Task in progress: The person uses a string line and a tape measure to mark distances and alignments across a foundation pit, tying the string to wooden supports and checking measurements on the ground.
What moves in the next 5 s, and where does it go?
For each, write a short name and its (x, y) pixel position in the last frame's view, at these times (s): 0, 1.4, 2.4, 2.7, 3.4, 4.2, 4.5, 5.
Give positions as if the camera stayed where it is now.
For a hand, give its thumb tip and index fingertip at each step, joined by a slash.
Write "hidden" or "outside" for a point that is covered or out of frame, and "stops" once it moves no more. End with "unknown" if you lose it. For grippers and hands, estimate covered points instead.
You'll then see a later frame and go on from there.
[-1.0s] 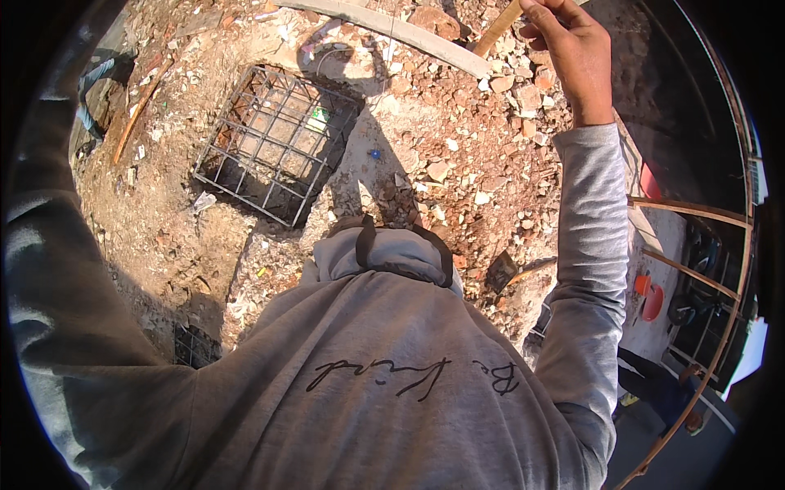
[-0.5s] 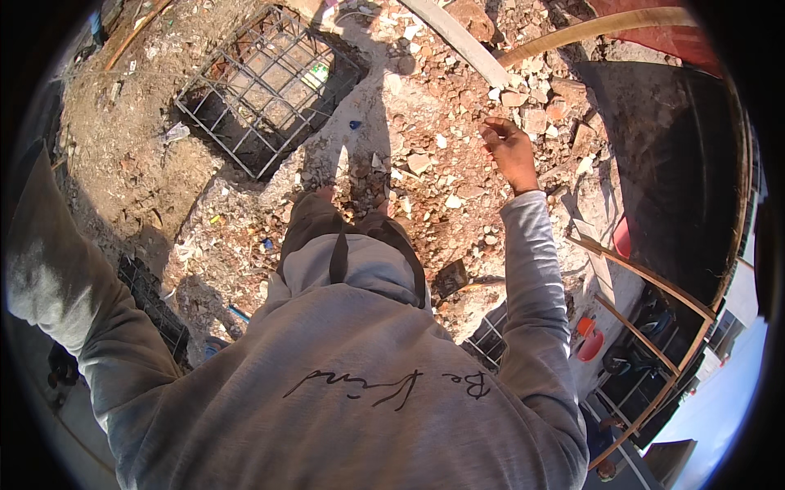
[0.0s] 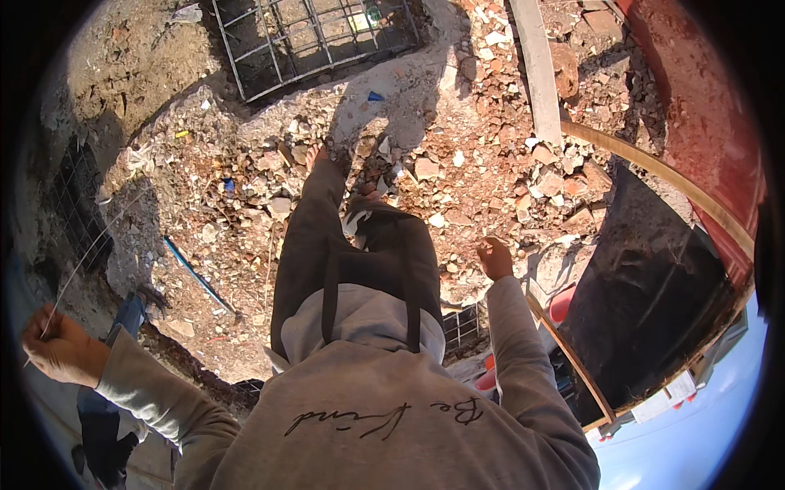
small blue plumb bob: (375, 97) (384, 98) (418, 190) (427, 217) stops
flat grey stone shard: hidden hidden hidden hidden (399, 91) (384, 107) (381, 102) (391, 137)
right hand: (477, 248)/(485, 239) (381, 100)/(386, 94) (384, 123)/(387, 115) (421, 176)/(419, 168) (402, 93)/(405, 85) (387, 116)/(384, 101) (387, 113)/(384, 99) (396, 135)/(391, 119)

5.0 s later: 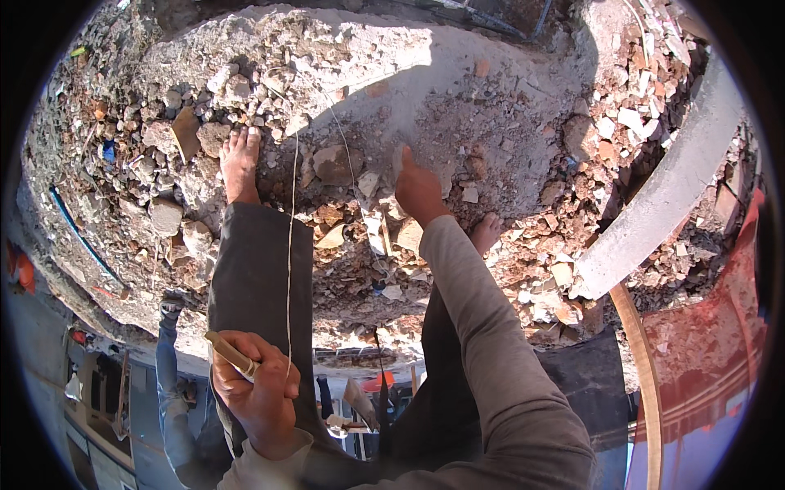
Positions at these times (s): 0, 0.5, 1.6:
wooden stick wound with white string: (233, 355) (239, 338) (249, 325)
flat grey stone shard: (399, 159) (397, 193) (505, 222)
left hand: (272, 350)/(248, 342) (278, 347)/(254, 340) (285, 322)/(266, 320)
right hand: (408, 161)/(418, 128) (399, 211)/(403, 183) (513, 227)/(524, 212)

